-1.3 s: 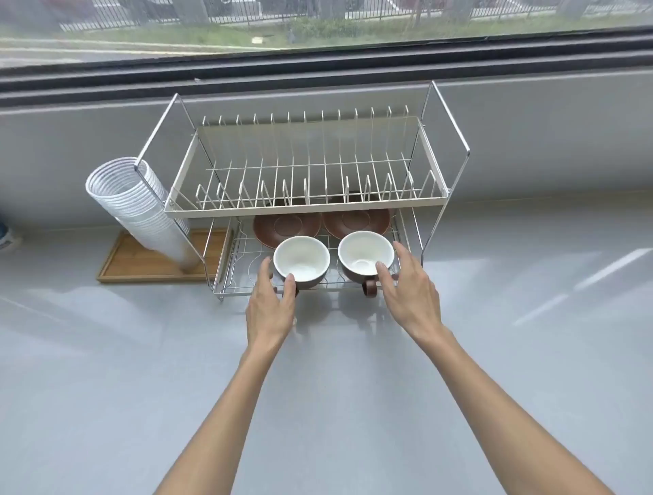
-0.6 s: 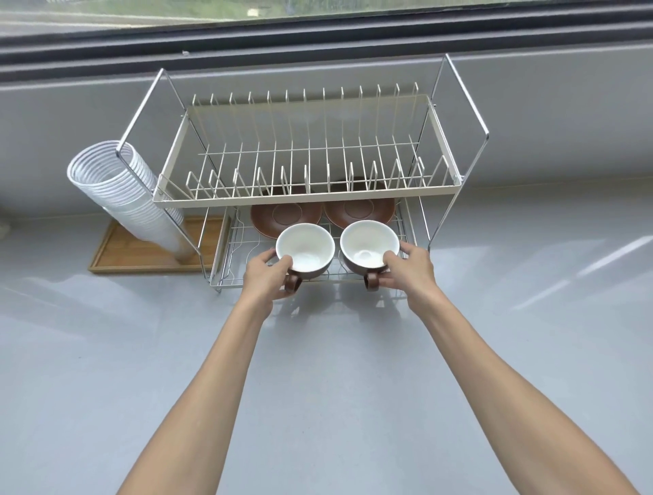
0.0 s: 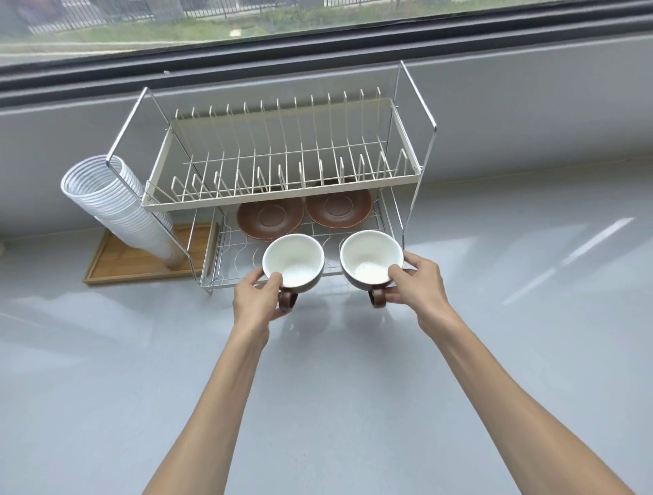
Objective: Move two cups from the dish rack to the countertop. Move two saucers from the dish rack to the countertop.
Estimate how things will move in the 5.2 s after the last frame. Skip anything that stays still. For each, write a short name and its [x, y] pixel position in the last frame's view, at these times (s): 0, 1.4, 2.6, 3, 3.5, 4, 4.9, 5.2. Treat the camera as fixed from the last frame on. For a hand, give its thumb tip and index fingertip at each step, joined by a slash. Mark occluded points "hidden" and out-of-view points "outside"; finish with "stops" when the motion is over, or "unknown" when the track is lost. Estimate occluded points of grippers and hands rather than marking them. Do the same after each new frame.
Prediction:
brown cup with white interior: [294, 264] [445, 273] stops
brown cup with white interior: [370, 260] [521, 293] stops
brown saucer: [339, 204] [339, 204] [339, 204] [339, 204] [339, 204] [339, 204] [337, 216] [332, 233]
left hand: [276, 282]/[273, 267] [433, 288]/[418, 272] [393, 318]/[389, 297] [324, 290]/[322, 268] [317, 245]/[303, 223] [317, 221]/[309, 221] [321, 235]/[311, 230] [312, 254]/[303, 245]
right hand: [396, 276]/[387, 253] [546, 318]/[541, 295] [468, 307]/[470, 298] [371, 274]/[371, 247] [345, 244]/[347, 217] [348, 207]/[357, 191] [349, 203]/[365, 194] [346, 219]/[365, 209]

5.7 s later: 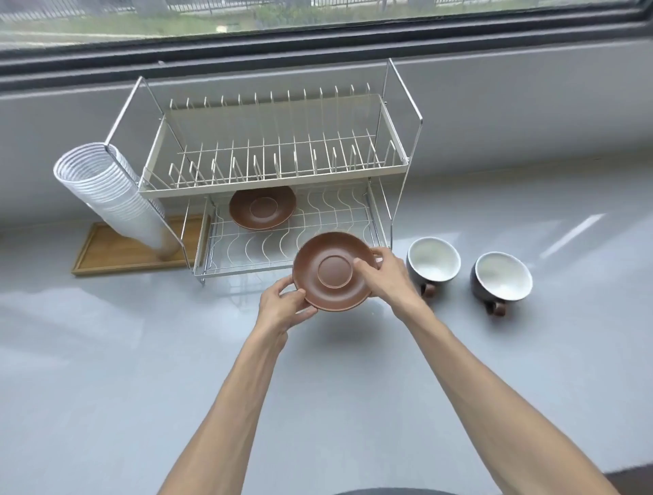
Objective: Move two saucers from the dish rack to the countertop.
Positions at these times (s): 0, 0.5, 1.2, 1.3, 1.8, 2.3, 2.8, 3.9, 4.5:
brown saucer: [335, 272] [401, 332] [477, 369] [479, 370] stops
left hand: [304, 296]/[302, 278] [363, 344]/[367, 324] [435, 368]/[436, 349] [436, 368]/[439, 349] [438, 361]/[441, 350] [376, 322]/[369, 301] [282, 280]/[268, 260] [233, 195]/[231, 198] [241, 206]/[237, 208]
right hand: [353, 261]/[366, 252] [429, 329]/[438, 322] [510, 373]/[517, 374] [511, 373]/[517, 373] [506, 375]/[529, 369] [424, 323]/[435, 304] [319, 267]/[330, 245] [271, 193]/[284, 183] [278, 194]/[293, 192]

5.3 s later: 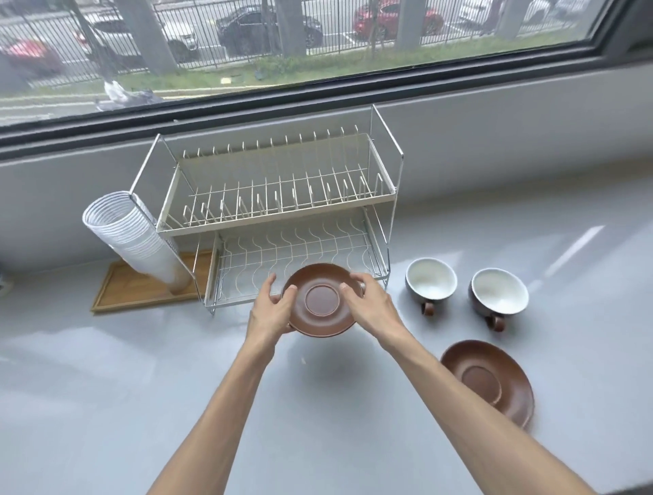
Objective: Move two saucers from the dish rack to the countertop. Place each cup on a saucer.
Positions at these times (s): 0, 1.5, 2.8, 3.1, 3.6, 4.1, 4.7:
brown cup with white interior: [498, 294] [498, 294] [498, 294] [498, 294] [496, 292] [508, 300] [502, 365]
brown saucer: [321, 300] [377, 364] stops
left hand: [293, 286]/[272, 272] [362, 353]/[348, 335] [500, 296]/[475, 273] [491, 286]/[464, 276] [481, 287]/[484, 279] [491, 290]/[493, 283] [480, 350]/[487, 345]
right hand: [342, 284]/[351, 272] [397, 367]/[403, 352] [515, 305]/[526, 288] [515, 291]/[531, 283] [520, 286]/[519, 284] [536, 293]/[531, 290] [527, 362]/[525, 354]

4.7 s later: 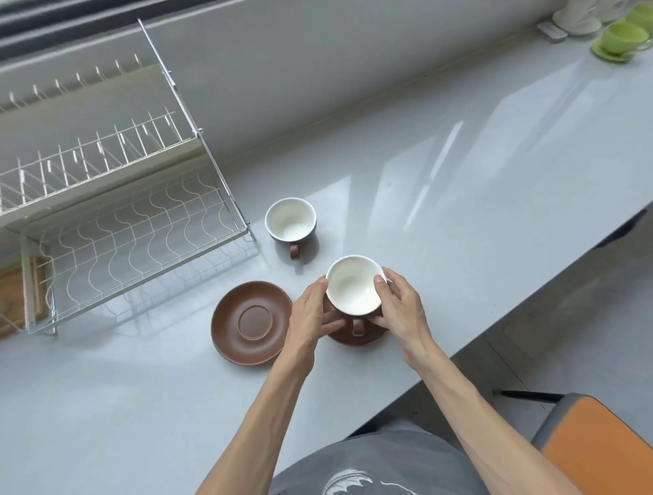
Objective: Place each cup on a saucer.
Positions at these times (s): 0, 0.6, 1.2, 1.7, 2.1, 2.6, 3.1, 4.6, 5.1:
brown cup with white interior: [291, 223] [291, 223] [291, 223] [291, 223] [291, 221] [286, 232] [266, 264] [244, 320] [249, 318]
left hand: [330, 281]/[340, 273] [329, 291]/[338, 289] [294, 274]/[294, 271] [261, 224]/[257, 224] [270, 219]/[272, 217] [265, 232]/[258, 230] [241, 266]/[244, 264] [214, 328]/[214, 321] [207, 309]/[209, 307]
right hand: [376, 276]/[371, 270] [375, 288]/[374, 281] [356, 250]/[361, 240] [305, 210]/[318, 198] [305, 207]/[311, 207] [302, 212]/[306, 212] [283, 245]/[289, 241] [270, 304]/[266, 293] [274, 297]/[276, 290]

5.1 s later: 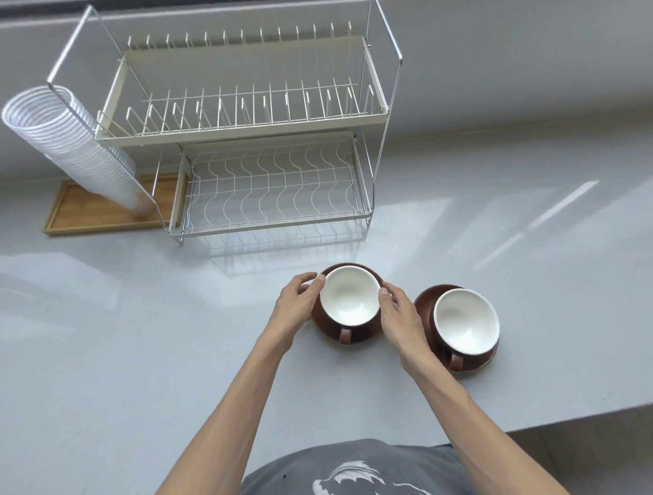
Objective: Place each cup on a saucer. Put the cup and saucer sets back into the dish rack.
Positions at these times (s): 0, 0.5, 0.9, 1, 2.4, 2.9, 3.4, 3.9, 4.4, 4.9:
brown cup with white interior: [351, 298] [345, 293] [325, 251] [321, 239] [312, 165] stops
brown saucer: [349, 304] [344, 301] [326, 265] [322, 254] [313, 179] stops
left hand: [323, 274]/[318, 273] [316, 279]/[321, 277] [293, 245]/[295, 240] [287, 231]/[291, 228] [286, 155]/[290, 163] [288, 174]/[288, 175] [312, 234]/[309, 218] [374, 284]/[364, 259] [436, 310]/[418, 290] [438, 307]/[436, 303]
right hand: [382, 288]/[380, 282] [375, 280]/[367, 296] [355, 230]/[354, 249] [351, 218]/[350, 239] [341, 154]/[332, 162] [337, 165]/[333, 180] [347, 237]/[348, 224] [411, 283]/[418, 262] [494, 309]/[487, 301] [499, 315]/[483, 324]

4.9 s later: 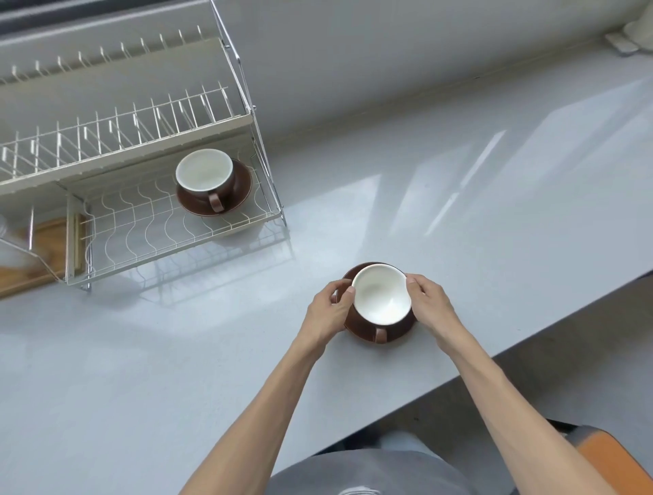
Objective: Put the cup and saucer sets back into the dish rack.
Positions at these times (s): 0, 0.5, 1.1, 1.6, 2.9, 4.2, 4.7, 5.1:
brown cup with white interior: [382, 296] [329, 298] [224, 306] [147, 277] [113, 208] stops
brown saucer: [379, 305] [334, 305] [242, 312] [173, 289] [136, 223] [129, 222] stops
left hand: [354, 287]/[355, 284] [297, 295]/[301, 289] [186, 311]/[195, 302] [101, 279]/[116, 273] [74, 210]/[85, 206] [154, 193]/[148, 186] [184, 181]/[176, 182] [187, 184]/[178, 182]
right hand: [412, 279]/[403, 291] [356, 272]/[343, 276] [249, 274]/[238, 280] [177, 245]/[165, 262] [137, 181]/[135, 192] [195, 191]/[203, 172] [226, 164]/[235, 156] [229, 168]/[229, 162]

